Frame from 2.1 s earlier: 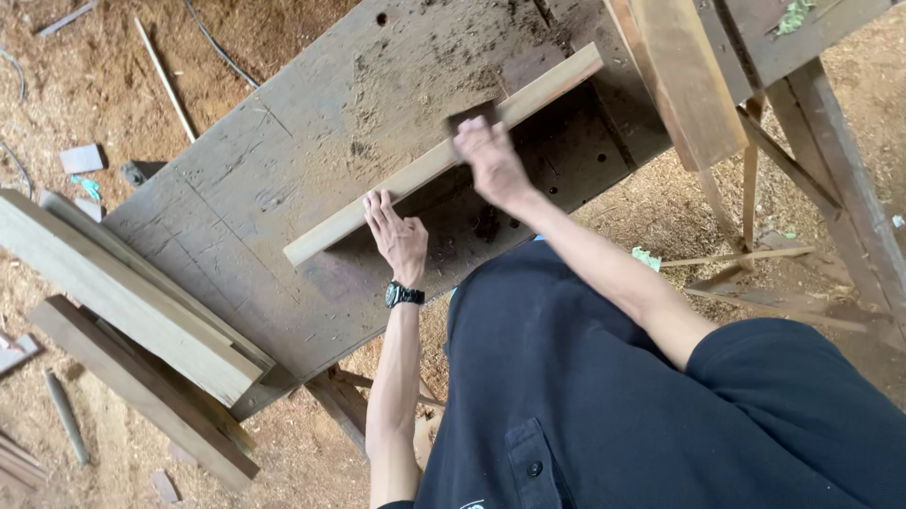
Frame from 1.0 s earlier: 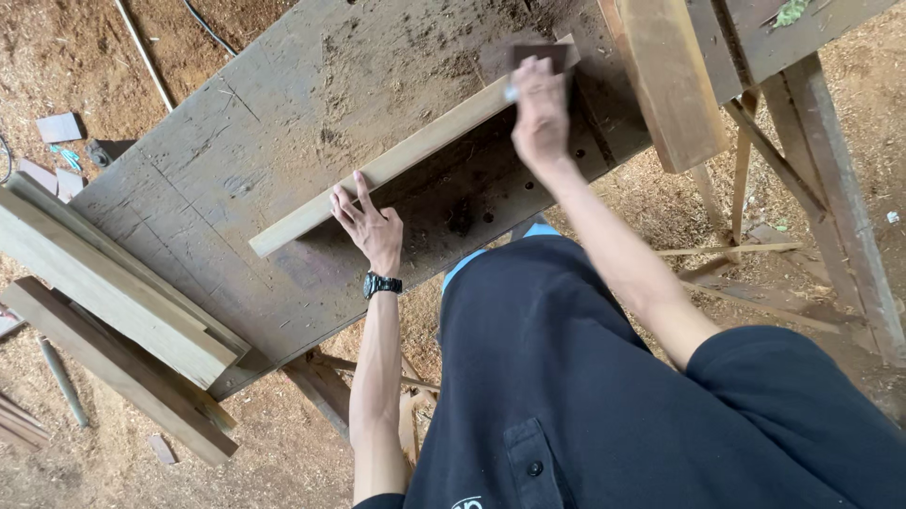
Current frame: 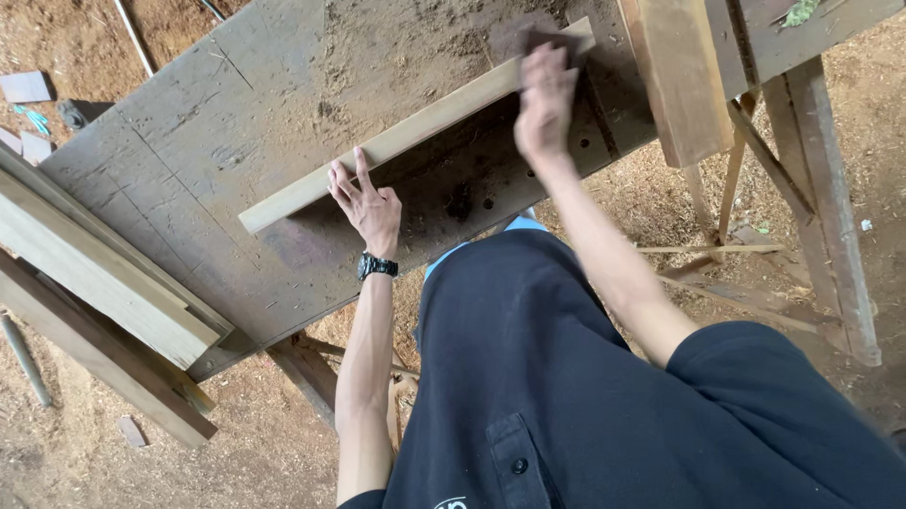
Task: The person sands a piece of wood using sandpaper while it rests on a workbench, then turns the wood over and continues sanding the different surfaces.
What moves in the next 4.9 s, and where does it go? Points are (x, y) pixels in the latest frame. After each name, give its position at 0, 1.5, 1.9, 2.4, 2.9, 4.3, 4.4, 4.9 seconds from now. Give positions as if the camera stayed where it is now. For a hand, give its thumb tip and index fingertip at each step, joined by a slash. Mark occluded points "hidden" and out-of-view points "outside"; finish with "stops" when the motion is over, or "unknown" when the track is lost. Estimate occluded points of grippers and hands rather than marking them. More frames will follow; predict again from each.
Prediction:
long pale wooden plank: (416, 129) (383, 146) (392, 141) (390, 144) (388, 145) (399, 119) (400, 121) (397, 127)
dark sandpaper sheet: (549, 54) (579, 16) (596, 6) (601, 13) (582, 27) (498, 61) (559, 8) (480, 43)
right hand: (549, 76)/(548, 44) (566, 43)/(556, 11) (582, 38)/(574, 6) (576, 52)/(570, 20) (586, 59)/(563, 33) (513, 87)/(491, 64) (563, 35)/(541, 11) (490, 66)/(466, 61)

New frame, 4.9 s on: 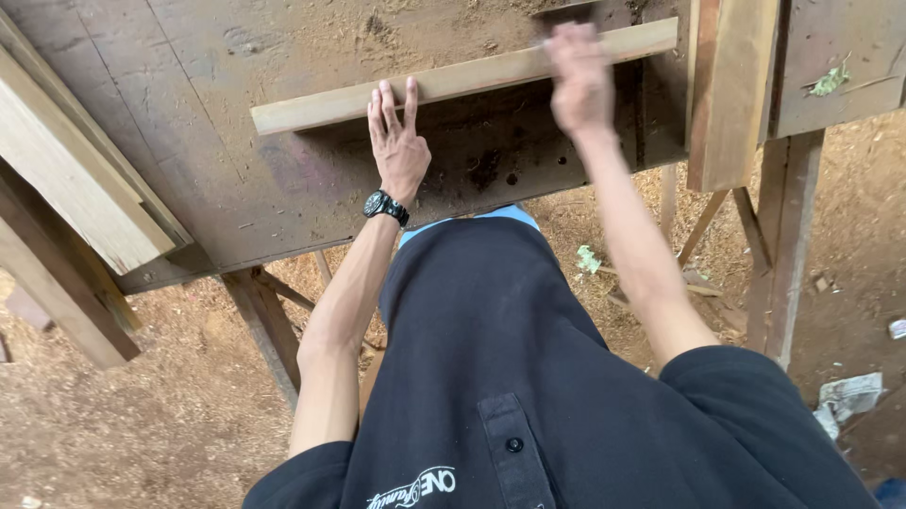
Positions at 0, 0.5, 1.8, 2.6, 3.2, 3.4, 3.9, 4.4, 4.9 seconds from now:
long pale wooden plank: (464, 79) (459, 83) (494, 90) (492, 71) (498, 72) (497, 75) (489, 71) (487, 68) (477, 70)
dark sandpaper sheet: (568, 31) (465, 64) (459, 81) (491, 72) (484, 82) (391, 104) (515, 64) (316, 115) (333, 110)
left hand: (405, 138)/(409, 79) (403, 140)/(406, 85) (458, 120)/(466, 72) (483, 104)/(504, 66) (496, 108)/(495, 77) (403, 137)/(378, 103) (521, 89)/(517, 54) (346, 107)/(311, 101) (367, 110)/(337, 99)
right hand: (567, 57)/(548, 43) (477, 94)/(456, 77) (475, 118)/(454, 87) (596, 70)/(601, 27) (600, 70)/(604, 29) (599, 72)/(603, 31) (599, 67)/(600, 28) (604, 63)/(604, 27) (595, 60)/(594, 26)

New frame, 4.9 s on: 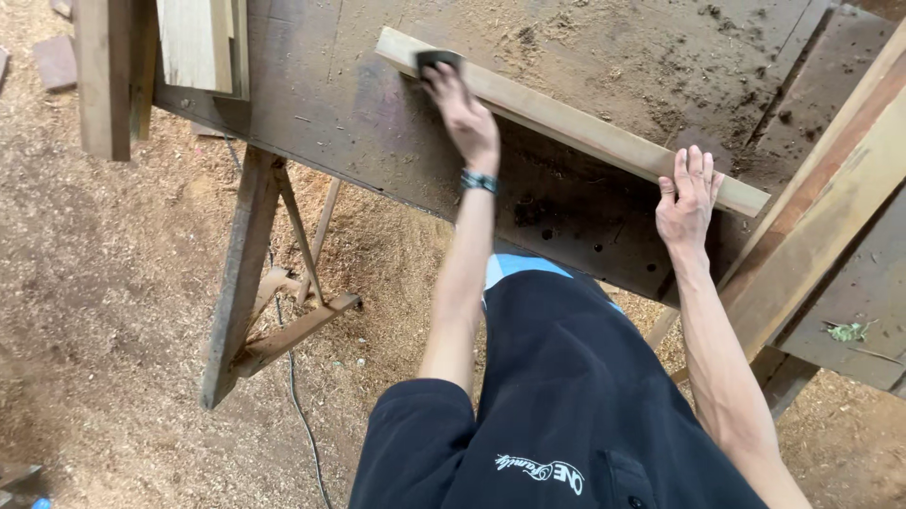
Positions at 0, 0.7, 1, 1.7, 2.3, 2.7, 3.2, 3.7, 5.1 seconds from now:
long pale wooden plank: (569, 124) (564, 122) (576, 125) (572, 128) (569, 123) (567, 123) (559, 123) (580, 133) (588, 141)
dark sandpaper sheet: (439, 71) (368, 43) (441, 71) (469, 88) (397, 57) (481, 89) (465, 74) (395, 53) (387, 47)
left hand: (464, 91)/(450, 63) (396, 55)/(370, 34) (469, 84)/(449, 60) (495, 106)/(474, 82) (420, 63)/(395, 41) (499, 106)/(481, 80) (489, 103)/(459, 73) (424, 68)/(406, 40) (397, 67)/(393, 39)
right hand: (664, 179)/(680, 153) (668, 181)/(684, 155) (667, 181)/(683, 155) (663, 184)/(681, 157) (660, 176)/(679, 148) (660, 178)/(677, 152) (587, 143)/(613, 109) (584, 145)/(602, 118) (592, 155)/(611, 128)

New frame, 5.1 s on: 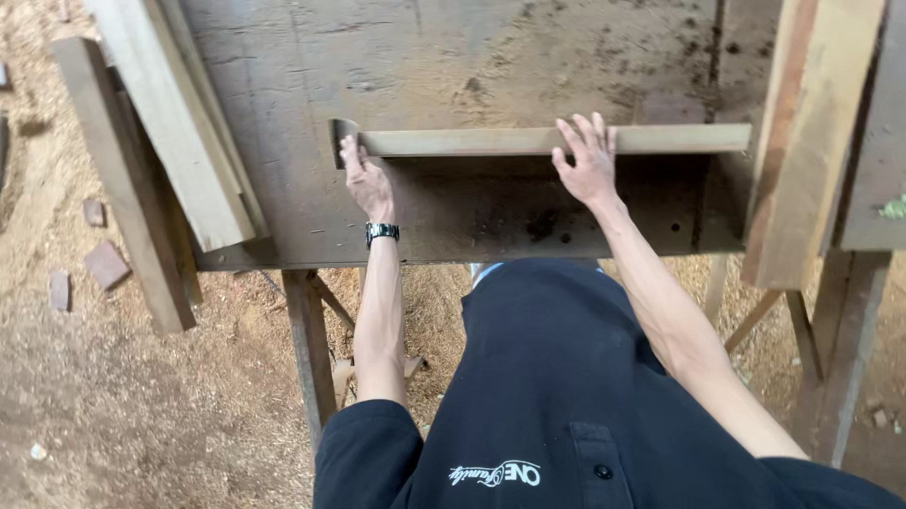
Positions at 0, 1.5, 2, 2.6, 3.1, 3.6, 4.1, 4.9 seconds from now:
long pale wooden plank: (545, 141) (547, 138) (541, 132) (567, 132) (507, 126) (640, 162) (691, 175) outside
dark sandpaper sheet: (345, 143) (435, 157) (415, 241) (406, 243) (303, 58) (46, 343) hidden hidden
left hand: (360, 154)/(348, 135) (429, 178)/(434, 160) (404, 260)/(404, 239) (390, 260)/(394, 257) (311, 105)/(306, 79) unknown
right hand: (555, 152)/(560, 122) (556, 159)/(558, 120) (474, 162)/(470, 101) (485, 140)/(484, 114) (531, 175)/(544, 120) (636, 226)/(661, 186) (683, 245)/(695, 191) unknown

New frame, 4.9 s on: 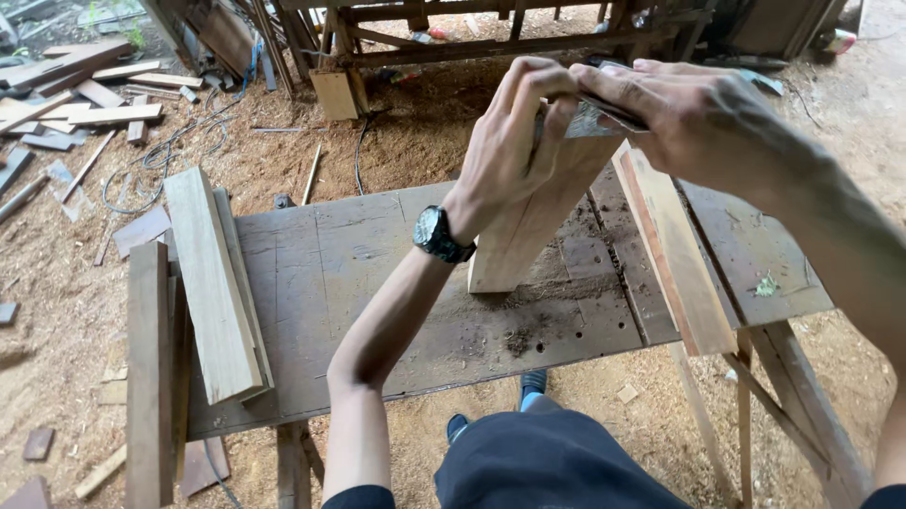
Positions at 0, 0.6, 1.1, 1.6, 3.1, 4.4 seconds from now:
long pale wooden plank: (535, 205) (528, 205) (526, 200) (519, 193) (517, 185) (527, 177)
dark sandpaper sheet: (612, 96) (563, 125) (577, 135) (553, 91) (553, 94) (573, 111)
left hand: (569, 102)/(568, 75) (511, 76)/(508, 29) (484, 61)/(475, 8) (480, 50)/(465, 7) (473, 54)/(489, 41) (468, 36)/(507, 42)
right hand: (612, 127)/(584, 79) (553, 167)/(551, 116) (575, 168)/(572, 121) (557, 136)/(551, 89) (569, 144)/(560, 100) (585, 159)/(563, 117)

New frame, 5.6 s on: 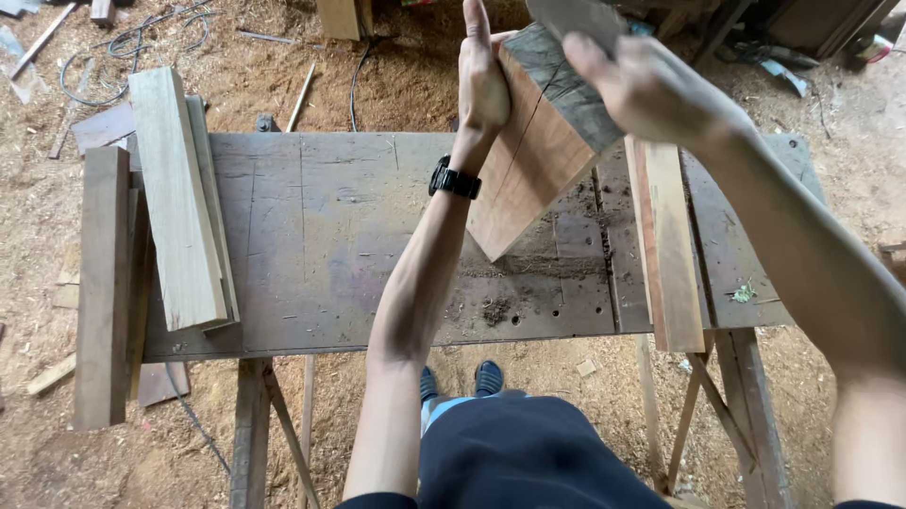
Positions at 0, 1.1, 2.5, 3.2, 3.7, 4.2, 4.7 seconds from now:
long pale wooden plank: (535, 158) (544, 165) (530, 180) (548, 196) (547, 191) (537, 188) (535, 186)
dark sandpaper sheet: (578, 20) (609, 66) (594, 113) (566, 43) (564, 64) (594, 107) (601, 142)
left hand: (462, 23)/(517, 27) (493, 20)/(537, 29) (504, 34)/(545, 78) (514, 49)/(553, 79) (510, 49)/(551, 81) (504, 48)/(528, 92) (497, 43)/(530, 90)
right hand: (590, 59)/(602, 101) (614, 111)/(619, 145) (593, 152)/(592, 84) (574, 78)/(565, 77) (571, 96)/(572, 38) (592, 153)/(577, 96) (610, 195)/(598, 128)

